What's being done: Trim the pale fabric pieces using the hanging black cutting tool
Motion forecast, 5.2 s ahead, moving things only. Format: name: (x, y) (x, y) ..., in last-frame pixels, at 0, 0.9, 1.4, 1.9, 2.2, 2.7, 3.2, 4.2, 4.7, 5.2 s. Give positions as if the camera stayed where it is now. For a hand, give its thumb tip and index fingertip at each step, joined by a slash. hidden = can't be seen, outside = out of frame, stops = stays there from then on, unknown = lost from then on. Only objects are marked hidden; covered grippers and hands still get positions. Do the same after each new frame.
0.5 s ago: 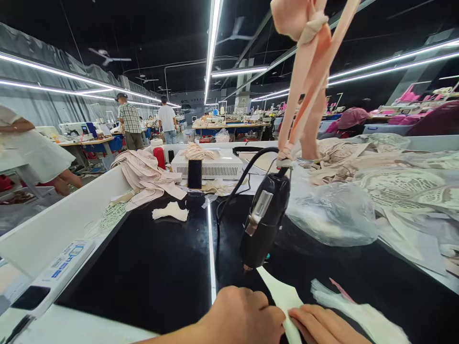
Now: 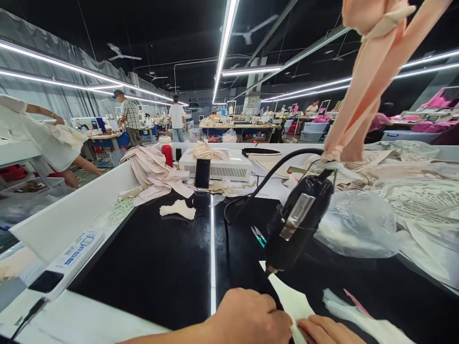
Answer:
translucent Y-shaped fabric piece: (293, 302) (289, 312) (289, 313) (298, 288) (310, 256) (288, 285) (256, 329) (201, 304) (195, 293) (195, 291)
left hand: (281, 323)/(274, 329) (269, 322)/(278, 329) (267, 327)/(276, 343) (277, 330)/(280, 343) (292, 339)/(283, 337) (295, 333)/(297, 325) (242, 277)/(249, 314) (209, 285)/(201, 288) (201, 274)/(191, 276) (197, 273)/(190, 275)

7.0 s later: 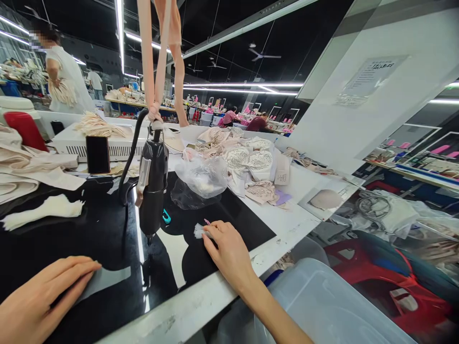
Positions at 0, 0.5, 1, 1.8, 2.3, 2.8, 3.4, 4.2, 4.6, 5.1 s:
translucent Y-shaped fabric piece: hidden (230, 218) (234, 223) (266, 228) (168, 263) (99, 295) (75, 287) (64, 310) (66, 322) (77, 310)
right hand: (207, 234)/(201, 232) (231, 207)/(227, 209) (238, 205)/(237, 208) (274, 205)/(277, 209) unknown

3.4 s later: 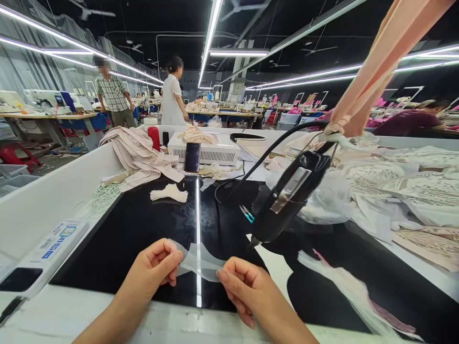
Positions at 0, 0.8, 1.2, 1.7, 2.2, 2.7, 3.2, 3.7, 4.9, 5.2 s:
translucent Y-shaped fabric piece: (196, 262) (204, 278) (200, 288) (203, 282) (201, 256) (197, 260) (198, 261) (198, 261) (203, 257) (203, 257)
left hand: (184, 248)/(173, 265) (194, 270)/(189, 282) (199, 295)/(199, 300) (208, 274)/(202, 271) (197, 252)/(193, 254) (188, 255)/(183, 269) (188, 257)/(183, 269) (189, 258)/(184, 270) (206, 264)/(206, 259) (205, 264)/(207, 257)
right hand: (212, 267)/(229, 289) (230, 264)/(214, 258) (210, 272)/(206, 285) (206, 261)/(207, 274) (212, 256)/(206, 261) (211, 257)/(202, 260) (211, 257)/(202, 260) (212, 257)/(204, 260) stops

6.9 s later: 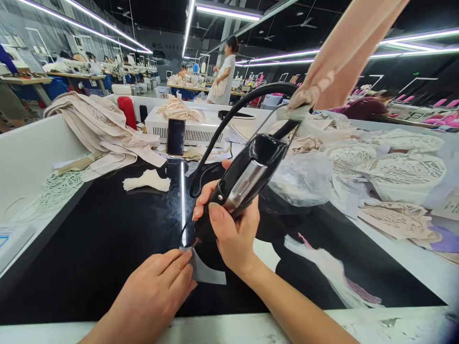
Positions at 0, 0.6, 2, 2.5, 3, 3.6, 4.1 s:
black hanging cutting tool: (240, 185) (233, 186) (317, 215) (338, 227) (328, 216) (214, 202) (210, 201)
left hand: (193, 278)/(192, 268) (195, 279)/(194, 269) (201, 302)/(199, 273) (198, 302)/(199, 272) (193, 296)/(199, 269) (152, 289)/(158, 275) (143, 293)/(157, 282)
right hand: (204, 200)/(222, 185) (197, 200)/(213, 191) (272, 235)/(280, 214) (289, 252)/(293, 205) (284, 256)/(287, 215) (157, 239)/(184, 207) (149, 242)/(179, 217)

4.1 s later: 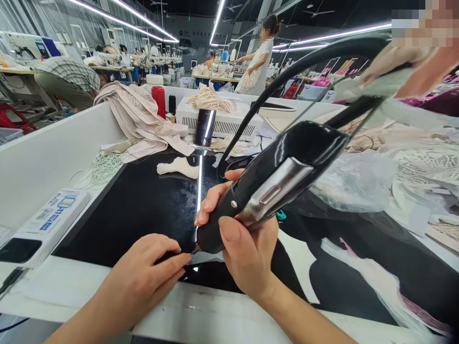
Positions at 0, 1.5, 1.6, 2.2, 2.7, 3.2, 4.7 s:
black hanging cutting tool: (271, 183) (265, 199) (259, 196) (286, 204) (300, 193) (305, 193) (284, 198)
left hand: (178, 264)/(189, 258) (170, 259)/(182, 256) (172, 260)/(184, 254) (185, 261)/(194, 248) (173, 264)/(186, 258) (197, 259)/(215, 239) (194, 289)/(219, 242)
right hand: (212, 212)/(230, 198) (214, 221)/(223, 205) (213, 221)/(222, 205) (240, 217)/(239, 186) (248, 206)/(258, 180) (261, 204)/(269, 181) (240, 216)/(247, 189)

